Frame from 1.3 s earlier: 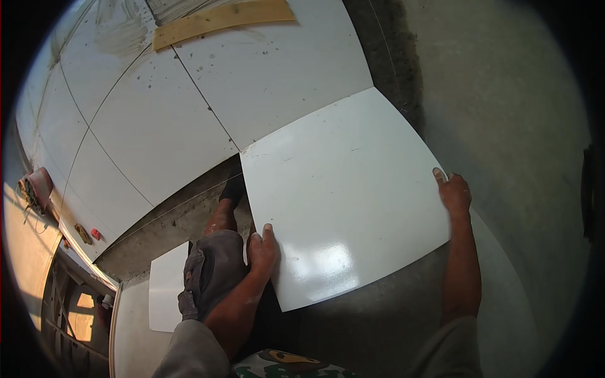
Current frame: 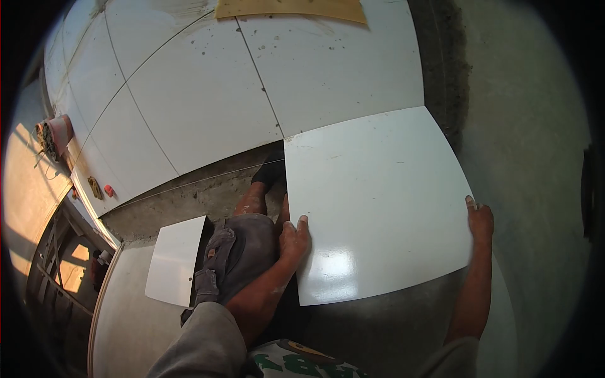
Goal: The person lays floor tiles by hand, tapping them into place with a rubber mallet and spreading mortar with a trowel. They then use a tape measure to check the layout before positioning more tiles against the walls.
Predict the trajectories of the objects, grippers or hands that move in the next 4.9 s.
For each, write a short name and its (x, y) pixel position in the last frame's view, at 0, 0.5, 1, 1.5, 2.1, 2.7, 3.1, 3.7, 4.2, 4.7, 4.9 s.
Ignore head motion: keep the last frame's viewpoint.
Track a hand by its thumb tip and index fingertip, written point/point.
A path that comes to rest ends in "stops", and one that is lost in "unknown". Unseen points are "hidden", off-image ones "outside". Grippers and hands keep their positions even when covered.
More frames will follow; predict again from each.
large glossy white square tile: (376, 207) (382, 208) (400, 246) (403, 263) (407, 243) (407, 244) (407, 242) (422, 262) (391, 305) stops
left hand: (304, 216)/(296, 228) (305, 218)/(297, 228) (307, 249)/(292, 253) (327, 258)/(311, 263) (342, 247)/(327, 255) (339, 248)/(323, 255) (344, 253)/(329, 260) (321, 237)/(298, 229) (213, 302)/(208, 277) (103, 275)/(114, 278) (135, 275)/(142, 274)
right hand: (469, 198)/(477, 210) (470, 201)/(478, 209) (490, 246)/(493, 255) (472, 261)/(476, 271) (465, 232)/(468, 241) (459, 242)/(464, 242) (460, 241)/(465, 241) (396, 289)/(399, 281) (373, 332)/(380, 323) (291, 341)/(305, 330) (299, 312)/(315, 304)

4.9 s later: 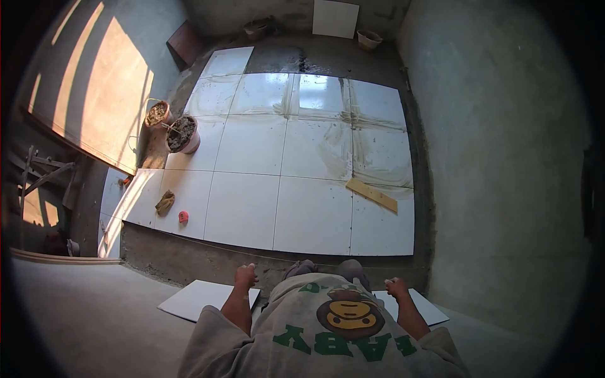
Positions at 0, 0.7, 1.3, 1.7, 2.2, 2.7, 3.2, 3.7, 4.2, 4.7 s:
left hand: (252, 266)/(253, 271) (261, 283)/(264, 288) (272, 307)/(274, 311) (251, 308)/(255, 310) (191, 290)/(198, 295) (195, 310)/(201, 313) (203, 324)/(208, 326) (203, 318)/(206, 320) (208, 321)/(212, 322) (199, 325)/(205, 325)
right hand: (386, 281)/(389, 283) (389, 252)/(392, 252) (391, 248)/(395, 249) (362, 238)/(367, 238) (310, 240)/(315, 242) (275, 235)/(283, 235) (254, 227)/(262, 226) (223, 233)/(231, 231) (232, 228)/(241, 226) (167, 238)/(174, 235)

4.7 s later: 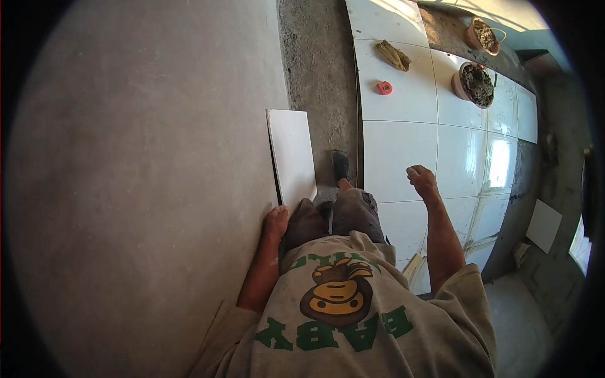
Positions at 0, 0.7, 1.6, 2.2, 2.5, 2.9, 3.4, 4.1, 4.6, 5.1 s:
left hand: (286, 208)/(287, 210) (285, 201)/(288, 202) (282, 99)/(285, 107) outside/(273, 8) outside (266, 15)/(262, 14) outside outside outside (509, 5)/(504, 5)
right hand: (411, 170)/(411, 172) (410, 165)/(412, 167) (433, 148)/(431, 153) (437, 47)/(435, 57) (425, 36)/(426, 48) (436, 60)/(434, 73) outside/(421, 10) (426, 28)/(421, 34) (505, 43)/(503, 51) (539, 81)/(536, 85)

